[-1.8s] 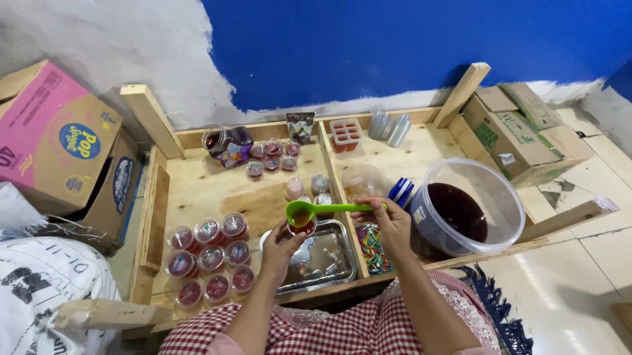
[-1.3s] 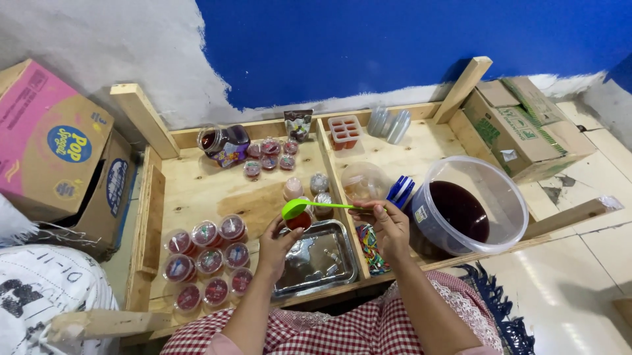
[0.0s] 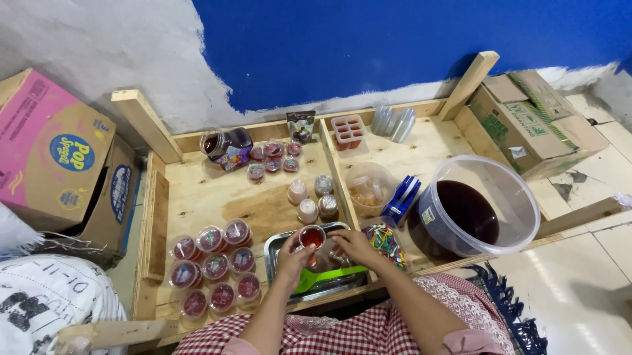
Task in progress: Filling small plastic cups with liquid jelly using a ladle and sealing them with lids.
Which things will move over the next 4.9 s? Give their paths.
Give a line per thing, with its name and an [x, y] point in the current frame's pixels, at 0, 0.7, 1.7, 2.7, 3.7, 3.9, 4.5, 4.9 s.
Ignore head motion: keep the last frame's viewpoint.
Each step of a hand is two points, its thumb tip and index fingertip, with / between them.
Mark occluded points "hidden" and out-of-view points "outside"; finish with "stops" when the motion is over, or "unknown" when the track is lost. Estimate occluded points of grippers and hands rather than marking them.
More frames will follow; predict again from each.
clear round plastic lid: hidden hidden hidden hidden [366, 192] [356, 201] [312, 240] [313, 243]
left hand: [315, 246]/[301, 231] [320, 248]/[310, 241] [368, 199]/[360, 190] [388, 183]/[374, 183] [366, 195]/[357, 193] [343, 204]/[338, 204] [303, 245]/[299, 242] [307, 250]/[300, 240]
right hand: [333, 238]/[327, 234] [325, 242]/[323, 238] [375, 198]/[380, 187] [377, 195]/[377, 198] [378, 183]/[380, 184] [354, 197]/[354, 194] [322, 246]/[322, 238] [320, 244]/[322, 231]

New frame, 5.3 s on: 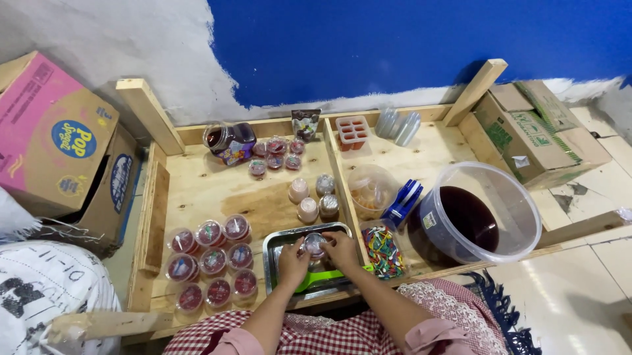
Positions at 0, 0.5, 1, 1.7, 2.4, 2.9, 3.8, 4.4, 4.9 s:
small plastic cup of red jelly: [315, 248] [316, 249] [318, 250] [318, 239] [319, 235] [321, 235] [321, 240] [322, 238] [326, 243]
clear round plastic lid: [315, 244] [316, 246] [318, 247] [318, 236] [319, 232] [321, 232] [321, 237] [321, 235] [326, 239]
left hand: [310, 254]/[303, 239] [309, 258]/[303, 243] [309, 257]/[306, 241] [311, 236]/[307, 225] [311, 229]/[308, 219] [313, 228]/[309, 217] [312, 229]/[313, 228] [319, 246]/[310, 231] [322, 252]/[311, 234]
right hand: [321, 244]/[322, 233] [315, 254]/[320, 237] [311, 257]/[319, 237] [325, 226]/[325, 227] [326, 217]/[322, 231] [325, 216]/[323, 229] [323, 217]/[318, 232] [325, 219]/[323, 232] [333, 246]/[329, 247]

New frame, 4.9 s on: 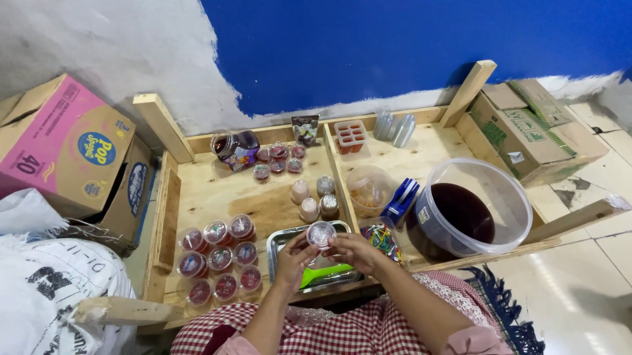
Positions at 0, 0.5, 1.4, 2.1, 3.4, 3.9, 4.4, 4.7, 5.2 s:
small plastic cup of red jelly: [321, 237] [323, 237] [319, 237] [320, 237] [323, 239] [323, 241] [329, 245] stops
clear round plastic lid: [321, 234] [323, 234] [319, 234] [319, 234] [323, 237] [323, 239] [329, 243] stops
left hand: [318, 245]/[308, 229] [324, 251]/[312, 229] [320, 245]/[308, 229] [323, 246]/[308, 228] [318, 240]/[312, 228] [319, 241]/[315, 229] [323, 245]/[319, 233] [322, 244]/[321, 234] [324, 245]/[323, 235]
right hand: [327, 239]/[325, 241] [328, 242]/[326, 240] [321, 245]/[319, 239] [329, 231]/[327, 237] [335, 224]/[328, 238] [332, 226]/[328, 240] stops

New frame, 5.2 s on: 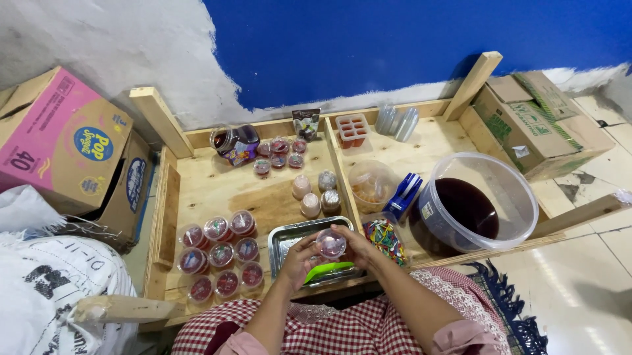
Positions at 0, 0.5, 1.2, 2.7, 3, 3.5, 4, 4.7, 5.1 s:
tiny green plastic spoon: hidden hidden hidden [378, 220] [352, 210] [326, 231] [326, 237] stops
right hand: [331, 224]/[327, 236] [346, 212]/[346, 227] [374, 236]/[379, 235] [381, 225]/[380, 216] [348, 213]/[353, 202] [329, 234]/[323, 216] [325, 236]/[320, 219] [386, 208]/[389, 215] [391, 204]/[392, 208]

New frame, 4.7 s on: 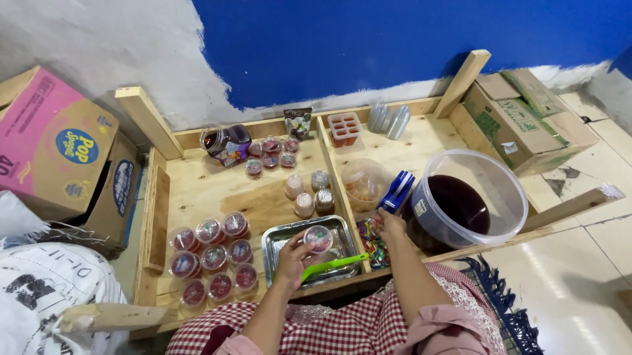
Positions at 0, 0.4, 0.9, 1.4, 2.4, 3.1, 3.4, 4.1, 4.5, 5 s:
small plastic cup of red jelly: [318, 241] [316, 241] [317, 240] [318, 241] [317, 241] [316, 241] [317, 241] [317, 241] [313, 238] [288, 245]
clear round plastic lid: [318, 239] [316, 239] [317, 238] [318, 239] [317, 239] [316, 239] [317, 239] [316, 239] [313, 237] [288, 241]
tiny green plastic spoon: [318, 238] [316, 239] [318, 239] [319, 240] [318, 240] [317, 240] [318, 240] [317, 239] [313, 238] [282, 245]
left hand: [315, 244]/[309, 229] [314, 244]/[308, 229] [315, 245]/[309, 230] [315, 244]/[310, 232] [314, 244]/[310, 232] [314, 244]/[309, 232] [314, 244]/[310, 232] [314, 243]/[309, 230] [313, 242]/[305, 229] [289, 245]/[283, 233]
right hand: [379, 208]/[382, 215] [384, 203]/[385, 208] [388, 205]/[388, 208] [387, 207]/[387, 212] [389, 207]/[391, 215] [387, 207]/[393, 215] [388, 208]/[393, 215] [381, 215]/[385, 217] [315, 219]/[316, 216] [294, 246]/[296, 242]

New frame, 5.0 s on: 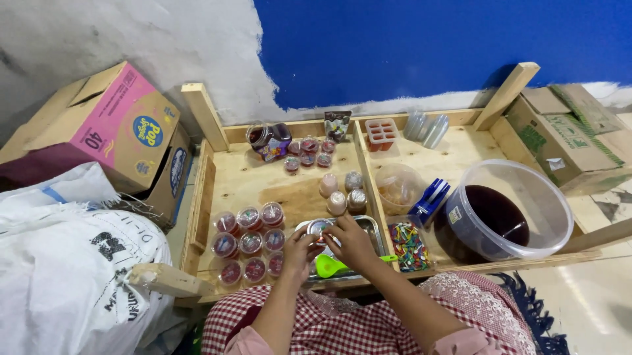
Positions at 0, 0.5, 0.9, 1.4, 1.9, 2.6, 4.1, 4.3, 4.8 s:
small plastic cup of red jelly: [319, 234] [279, 241] [254, 244] [250, 240] [247, 239] stops
clear round plastic lid: [319, 230] [279, 239] [253, 242] [250, 238] [246, 238] stops
tiny green plastic spoon: [312, 234] [280, 238] [255, 240] [251, 238] [248, 238] stops
empty small clear plastic cup: hidden hidden hidden hidden hidden hidden [331, 196] [333, 204] [325, 219]
left hand: [319, 236]/[313, 225] [280, 245]/[274, 231] [254, 244]/[249, 233] [242, 247]/[241, 240] [242, 245]/[245, 247] [258, 252]/[261, 252] [324, 197]/[317, 193] [326, 208]/[324, 205] [344, 229]/[317, 205]
right hand: [324, 236]/[326, 232] [291, 235]/[294, 226] [266, 237]/[268, 231] [262, 235]/[265, 229] [260, 238]/[261, 231] [277, 232]/[276, 228] [329, 189]/[341, 183] [334, 202]/[340, 198] [338, 209]/[338, 228]

